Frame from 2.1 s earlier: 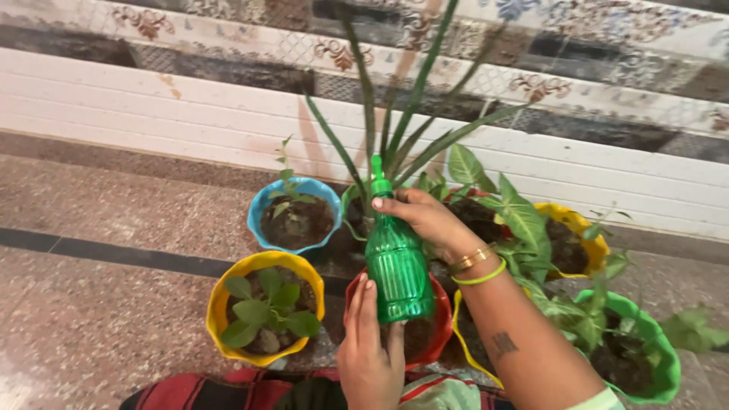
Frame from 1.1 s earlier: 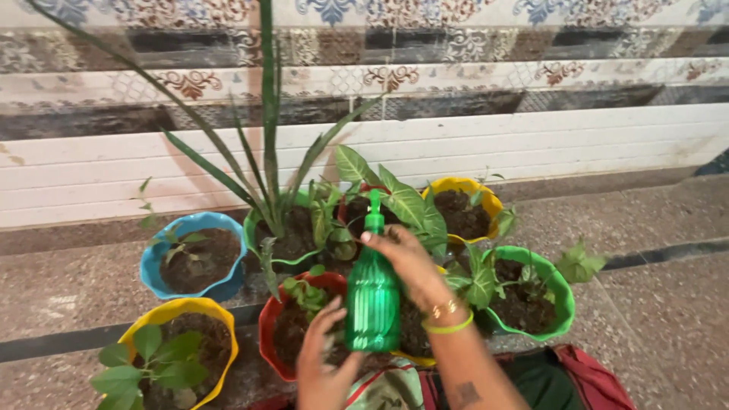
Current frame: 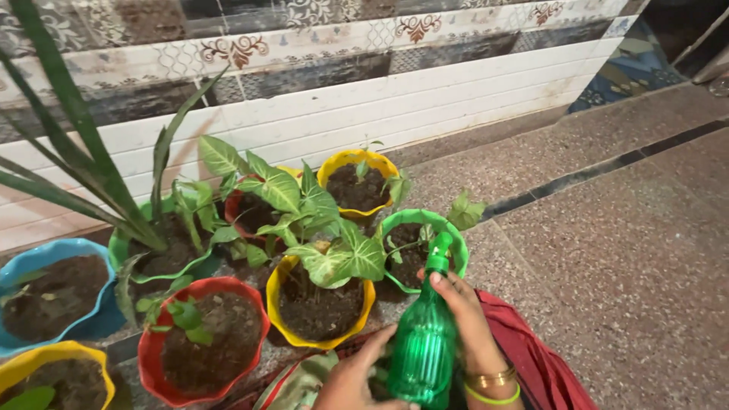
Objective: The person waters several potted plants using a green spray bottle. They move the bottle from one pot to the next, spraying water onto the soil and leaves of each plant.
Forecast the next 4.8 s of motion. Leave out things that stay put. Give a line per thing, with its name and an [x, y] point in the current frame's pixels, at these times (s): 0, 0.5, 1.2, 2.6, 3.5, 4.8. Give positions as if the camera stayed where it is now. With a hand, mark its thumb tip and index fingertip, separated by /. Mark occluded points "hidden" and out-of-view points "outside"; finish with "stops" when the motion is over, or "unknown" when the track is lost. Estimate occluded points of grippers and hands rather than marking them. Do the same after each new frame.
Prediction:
green spray bottle: [426, 333] [422, 270] [376, 232] [170, 338] outside [231, 398]
left hand: [408, 405]/[390, 325] [423, 335]/[387, 270] [386, 296]/[352, 252] outside/[137, 398] outside outside
right hand: [435, 277]/[422, 275] [420, 217]/[404, 217] [364, 185]/[352, 196] [118, 281]/[129, 284] outside [202, 340]/[191, 339]

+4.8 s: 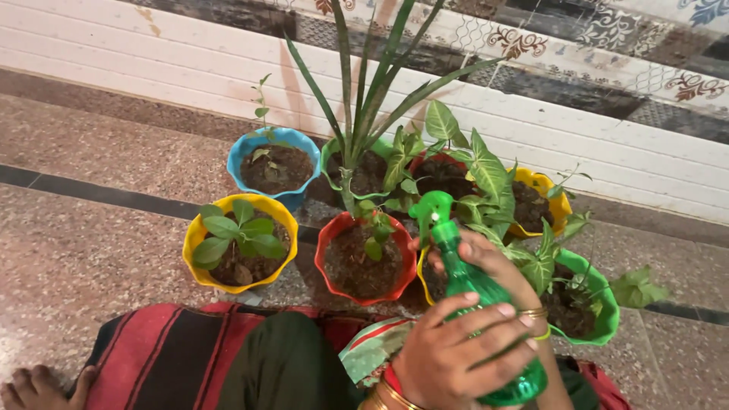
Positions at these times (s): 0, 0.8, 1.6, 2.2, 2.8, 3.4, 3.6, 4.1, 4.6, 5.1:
green spray bottle: [476, 301] [501, 332] [611, 359] [622, 269] [585, 234] [494, 227] [444, 220] [376, 211] [305, 197] [328, 266]
left hand: [520, 374]/[531, 344] [509, 406]/[522, 327] outside/[572, 335] [613, 317]/[588, 255] [585, 293]/[567, 234] [482, 292]/[468, 241] [452, 284]/[422, 235] [397, 270]/[354, 226] [324, 254]/[284, 222] [389, 297]/[343, 275]
right hand: [466, 247]/[431, 244] [515, 277]/[488, 284] [641, 314]/[607, 314] [648, 223]/[614, 227] [592, 189]/[564, 200] [496, 176]/[481, 179] [430, 166]/[424, 182] [355, 156]/[350, 173] [280, 150]/[288, 171] [275, 226]/[285, 252]

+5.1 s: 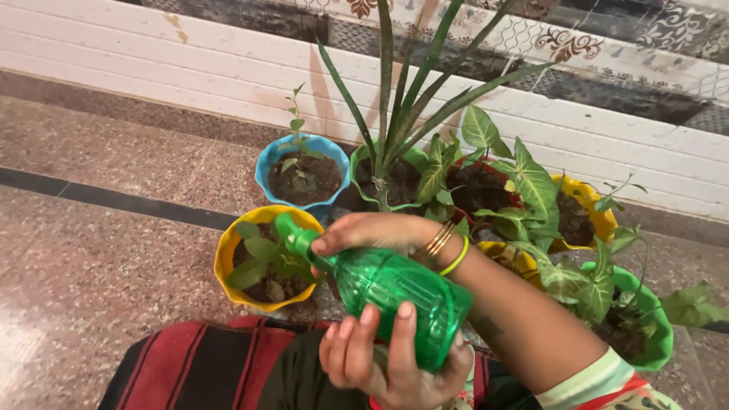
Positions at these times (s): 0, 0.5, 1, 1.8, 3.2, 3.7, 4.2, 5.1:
green spray bottle: [378, 290] [564, 344] [551, 344] [573, 386] [651, 294] [530, 255] [452, 239] [370, 234]
left hand: [453, 331]/[403, 306] outside outside/[614, 393] [526, 388]/[526, 369] [609, 352]/[617, 300] [520, 321]/[499, 263] [456, 305]/[424, 256] [403, 302]/[361, 276]
right hand: [317, 243]/[326, 269] [547, 276]/[493, 259] [524, 282]/[474, 282] [612, 330]/[586, 307] [675, 240]/[643, 235] [518, 210]/[524, 224] [428, 193]/[445, 205] [330, 185]/[313, 201]

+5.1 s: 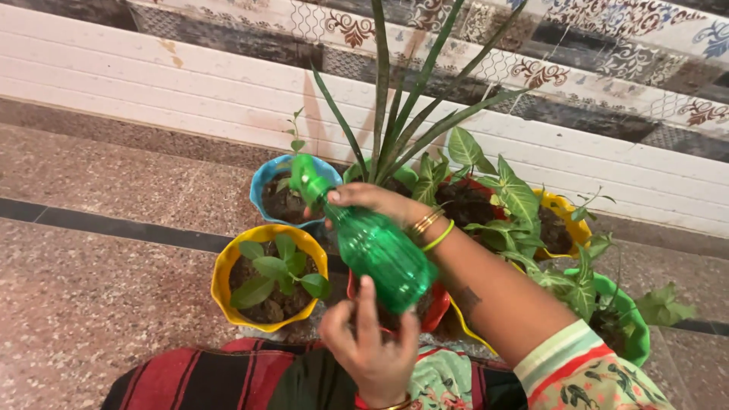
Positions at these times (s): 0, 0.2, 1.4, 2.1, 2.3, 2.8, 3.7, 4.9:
green spray bottle: [370, 245] [398, 300] [549, 370] outside outside [683, 309] [551, 299] [340, 220]
left hand: [403, 307]/[364, 283] [472, 367]/[423, 321] [474, 354]/[487, 343] [559, 408]/[579, 395] outside [644, 357]/[620, 310] [545, 368]/[508, 321] [354, 283]/[314, 253]
right hand: [332, 199]/[314, 214] [353, 255]/[331, 267] [591, 329]/[569, 311] [698, 398]/[669, 376] [676, 392]/[646, 382] [724, 271]/[681, 262] [559, 251]/[532, 246] [320, 171]/[314, 179]

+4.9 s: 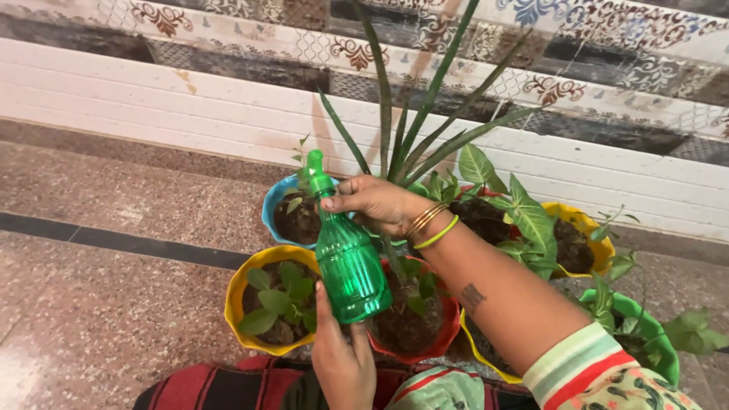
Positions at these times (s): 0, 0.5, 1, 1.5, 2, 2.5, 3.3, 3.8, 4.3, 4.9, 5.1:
green spray bottle: [344, 251] [412, 341] [541, 384] [457, 379] [546, 405] outside [676, 356] [592, 306] [500, 281] [351, 239] [344, 243]
left hand: [360, 314]/[319, 284] [438, 400]/[433, 394] unknown
right hand: [322, 203]/[319, 209] [365, 302]/[342, 311] [549, 347]/[487, 319] [498, 336]/[474, 323] [577, 380]/[563, 352] [688, 401]/[654, 391] [690, 309]/[663, 297] [599, 255]/[575, 251] [507, 234]/[489, 222] [332, 196]/[332, 200] [320, 200]/[327, 208]

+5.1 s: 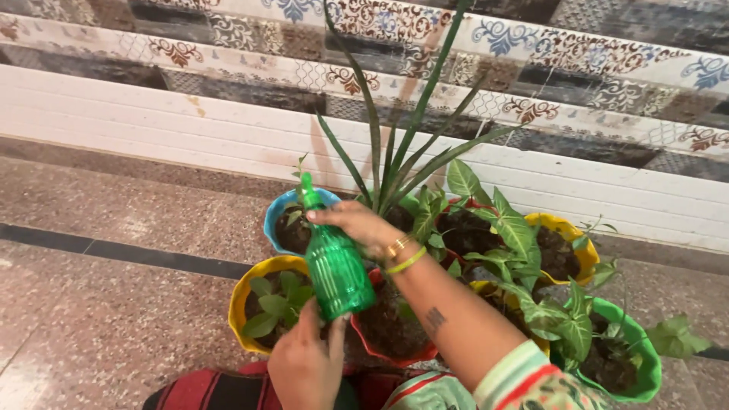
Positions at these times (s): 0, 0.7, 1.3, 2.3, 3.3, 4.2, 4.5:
green spray bottle: [333, 256] [419, 386] [504, 405] [582, 351] [705, 379] [601, 404] [479, 388]
left hand: [342, 320]/[316, 301] [364, 398]/[358, 381] [518, 375]/[482, 327] [606, 303]/[575, 269] [720, 329]/[695, 315] [624, 362]/[571, 308] [488, 354]/[455, 316]
right hand: [310, 216]/[319, 224] [415, 342]/[390, 331] [523, 366]/[505, 339] outside/[610, 366] outside outside/[621, 400] outside/[495, 373]

